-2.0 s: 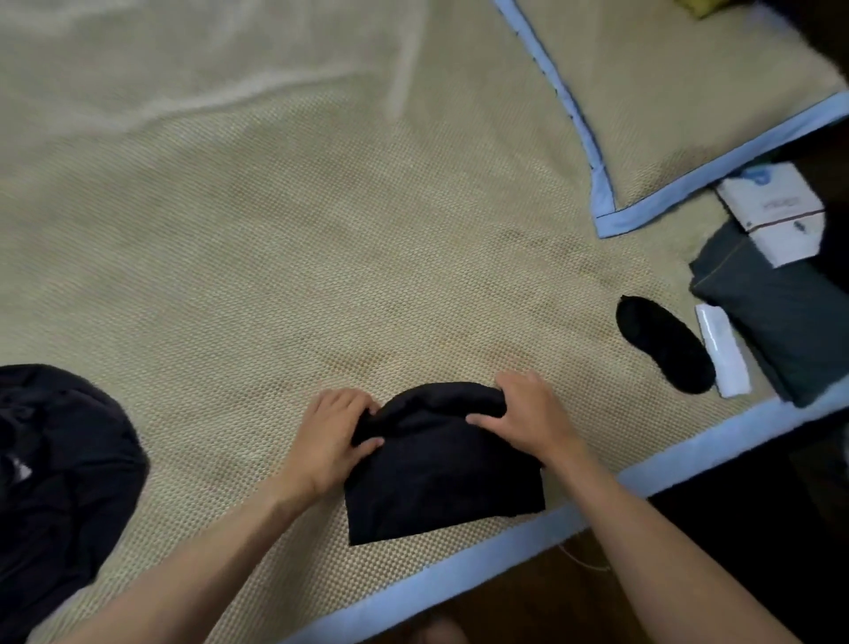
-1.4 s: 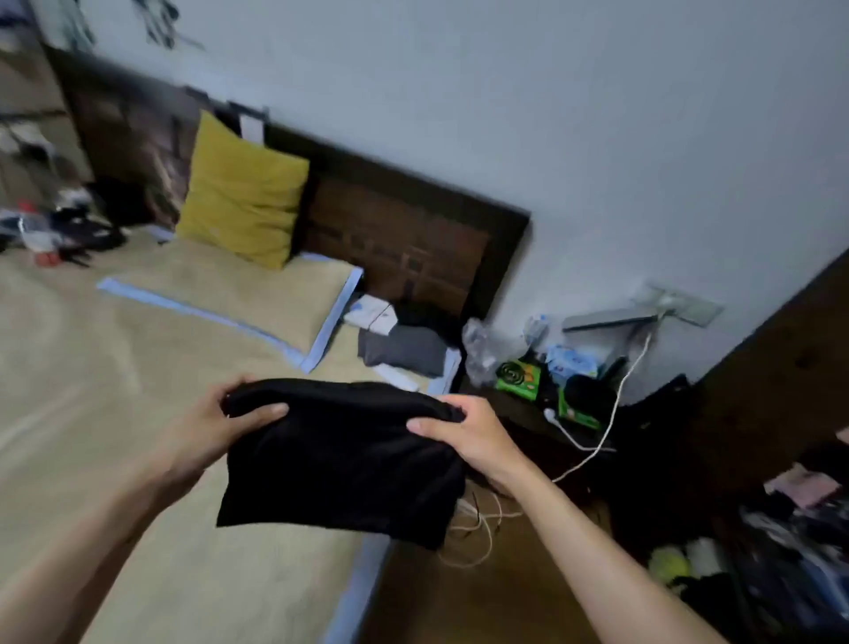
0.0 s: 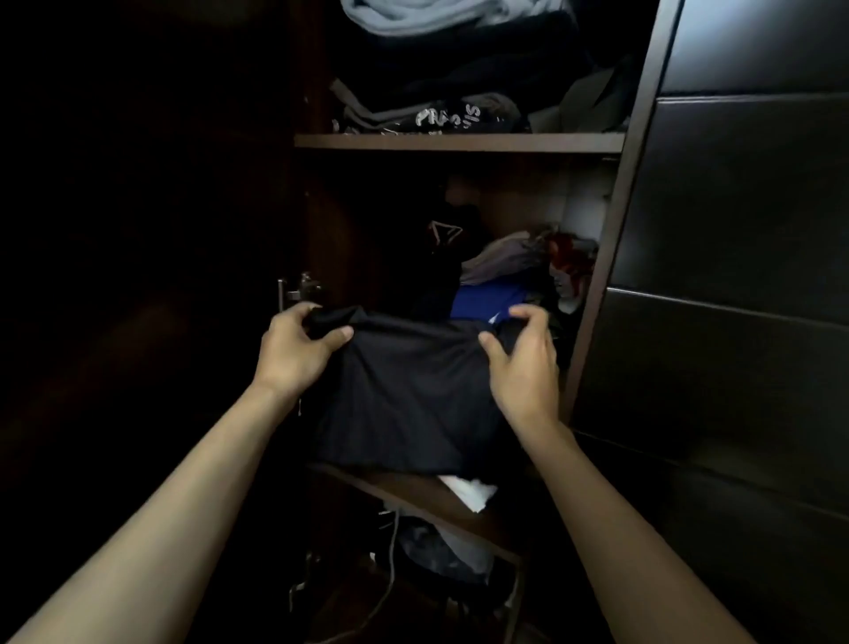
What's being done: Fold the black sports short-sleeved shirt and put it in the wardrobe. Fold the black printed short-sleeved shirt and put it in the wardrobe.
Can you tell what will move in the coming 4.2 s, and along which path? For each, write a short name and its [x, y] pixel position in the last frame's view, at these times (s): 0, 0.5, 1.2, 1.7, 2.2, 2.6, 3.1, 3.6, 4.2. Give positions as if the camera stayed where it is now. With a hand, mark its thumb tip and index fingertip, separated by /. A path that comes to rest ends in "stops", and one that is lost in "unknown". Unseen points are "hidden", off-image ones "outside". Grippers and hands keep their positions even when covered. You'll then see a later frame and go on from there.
black sports shirt: [405, 392] [434, 342] [469, 365] hidden hidden hidden hidden hidden hidden
left hand: [353, 329]/[340, 321] [418, 314]/[408, 309] [293, 431]/[295, 418] unknown
right hand: [487, 333]/[510, 313] [469, 325]/[487, 312] [319, 478]/[322, 454] unknown

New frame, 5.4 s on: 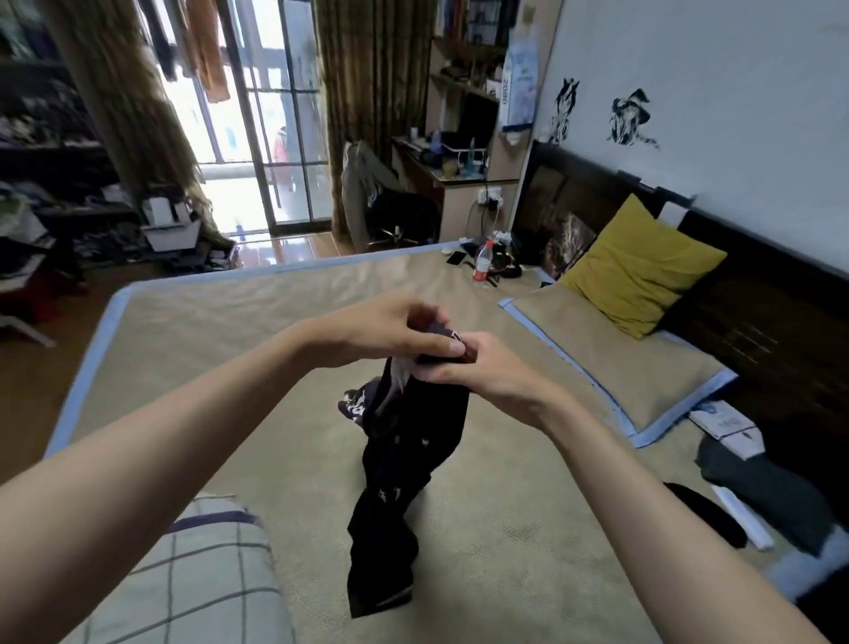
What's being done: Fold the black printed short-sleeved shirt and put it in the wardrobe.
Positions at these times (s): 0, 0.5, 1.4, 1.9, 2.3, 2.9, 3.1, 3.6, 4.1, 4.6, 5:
black printed shirt: [405, 458] [420, 481] [505, 359] [604, 490] outside [494, 588] [449, 563] [418, 577] [404, 550] [400, 537] [405, 535]
left hand: [461, 347]/[449, 349] [365, 389]/[377, 392] [354, 136]/[347, 145] [512, 197]/[450, 247] unknown
right hand: [419, 374]/[412, 361] [500, 283]/[491, 291] [588, 128]/[599, 161] [761, 207]/[744, 237] outside [518, 442]/[527, 458] [471, 454]/[477, 464] [423, 462]/[427, 469] [399, 427]/[407, 435] [428, 455]/[441, 461] [481, 448]/[498, 458]

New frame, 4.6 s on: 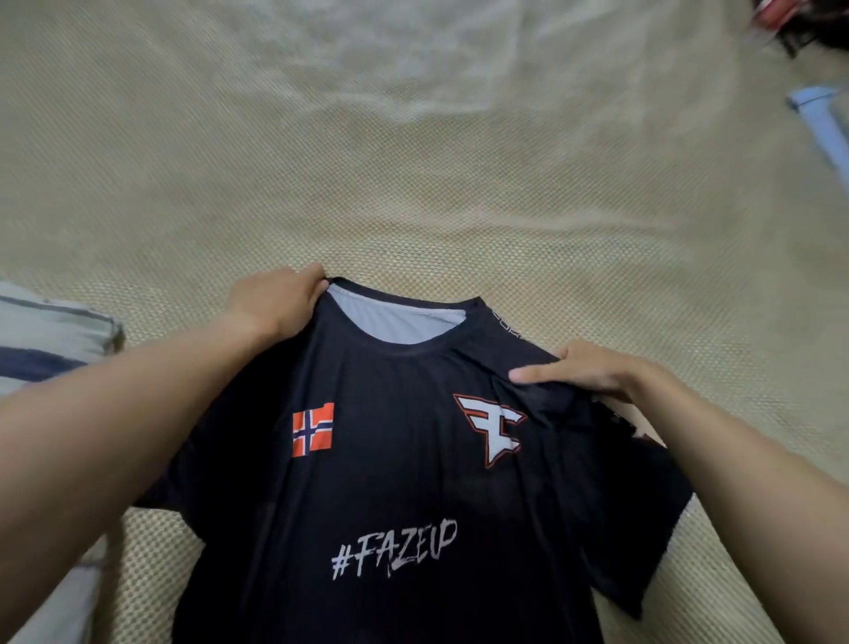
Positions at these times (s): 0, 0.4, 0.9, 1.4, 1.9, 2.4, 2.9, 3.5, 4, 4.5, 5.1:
black printed shirt: [391, 518] [402, 526] [408, 539] [401, 541] [397, 560] [390, 585] [364, 583] [380, 588] [371, 593] [386, 586] [360, 603]
left hand: [322, 276]/[310, 283] [405, 300]/[385, 293] [475, 285]/[469, 306] [484, 294]/[478, 296] [284, 340]/[297, 320] [165, 412]/[160, 437] [38, 430]/[71, 392] [115, 505]/[145, 442] outside outside outside
right hand: [511, 380]/[534, 396] [650, 419]/[668, 444] [691, 493]/[689, 511] [704, 458]/[699, 443] [694, 468]/[729, 477] [231, 488]/[257, 456] [108, 524]/[183, 427] [128, 463]/[130, 459] [85, 497]/[116, 463] [122, 543]/[142, 503] [19, 487]/[43, 493]

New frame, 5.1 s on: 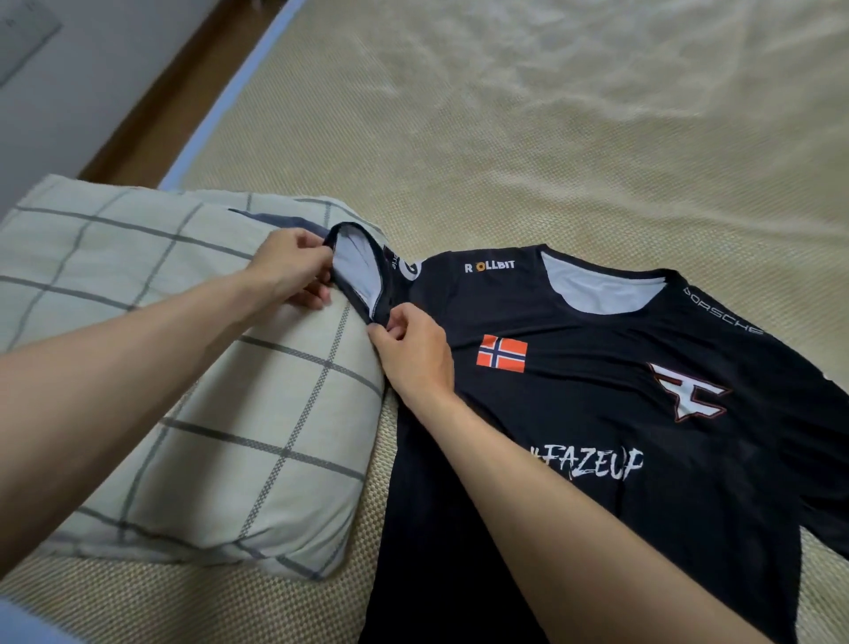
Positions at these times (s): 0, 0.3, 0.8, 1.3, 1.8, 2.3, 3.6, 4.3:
black printed shirt: [590, 471] [587, 475] [591, 482] [706, 537] [674, 539] [669, 514] [661, 518] [673, 642]
left hand: [321, 263]/[330, 258] [316, 263]/[311, 260] [308, 226]/[327, 219] [751, 279]/[764, 282] [653, 336]/[658, 310] [671, 299]/[651, 299] [716, 425]/[734, 419] outside
right hand: [373, 325]/[383, 334] [332, 338]/[350, 343] [331, 334]/[346, 320] [616, 323]/[647, 322] outside outside outside outside

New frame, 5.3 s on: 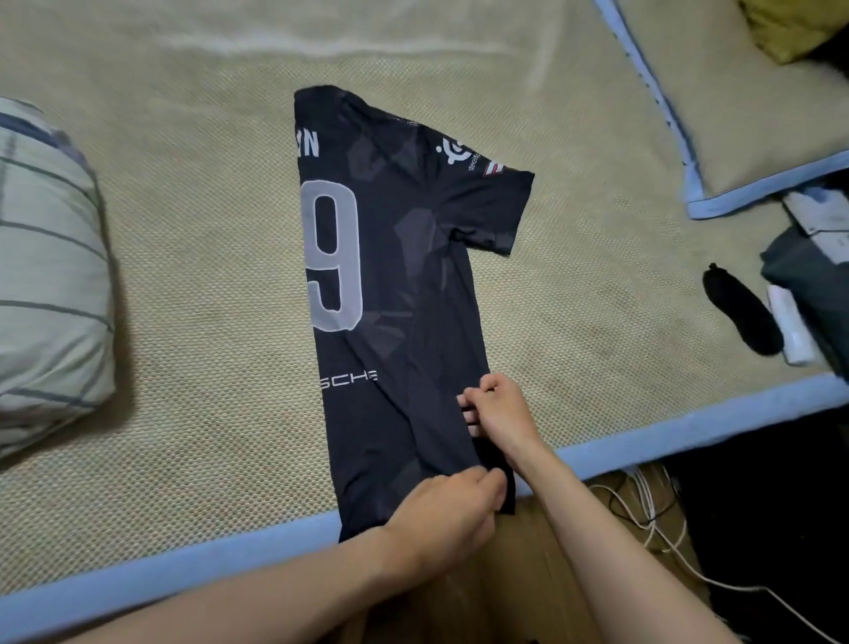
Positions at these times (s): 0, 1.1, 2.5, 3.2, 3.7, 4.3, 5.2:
black printed shirt: [405, 319] [414, 322] [417, 315] [414, 283] [403, 274] [405, 273] [398, 274]
left hand: [494, 502]/[496, 497] [372, 465]/[353, 457] [407, 332]/[413, 294] [428, 302]/[420, 255] [426, 226]/[421, 190] [436, 189]/[429, 159] [342, 137]/[327, 143]
right hand: [467, 391]/[482, 389] [508, 396]/[517, 420] [438, 307]/[467, 294] [437, 264]/[446, 268] [476, 245]/[472, 255] [474, 186]/[459, 187] [399, 155]/[400, 155]

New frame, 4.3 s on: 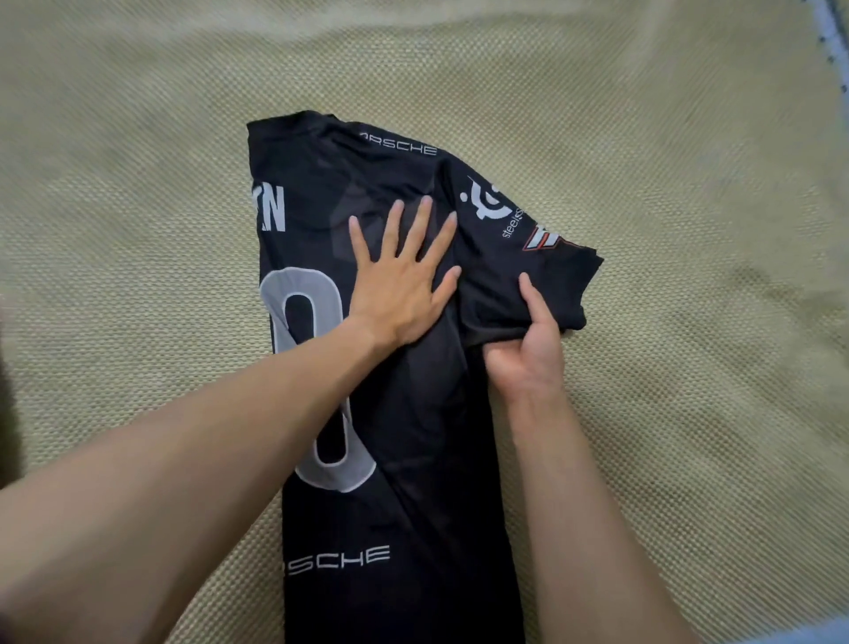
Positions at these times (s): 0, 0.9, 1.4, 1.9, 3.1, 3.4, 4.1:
black printed shirt: [398, 398] [390, 391] [336, 351] [393, 466] [357, 607] [399, 569] [401, 578]
left hand: [453, 266]/[448, 215] [315, 189]/[299, 189] [198, 177]/[176, 109] [277, 636]/[296, 625] [252, 543]/[247, 540] outside [334, 562]/[301, 475]
right hand: [512, 275]/[490, 263] [399, 220]/[403, 212] [421, 159]/[431, 144] [508, 563]/[457, 535] [468, 517]/[473, 520] outside [449, 532]/[481, 469]

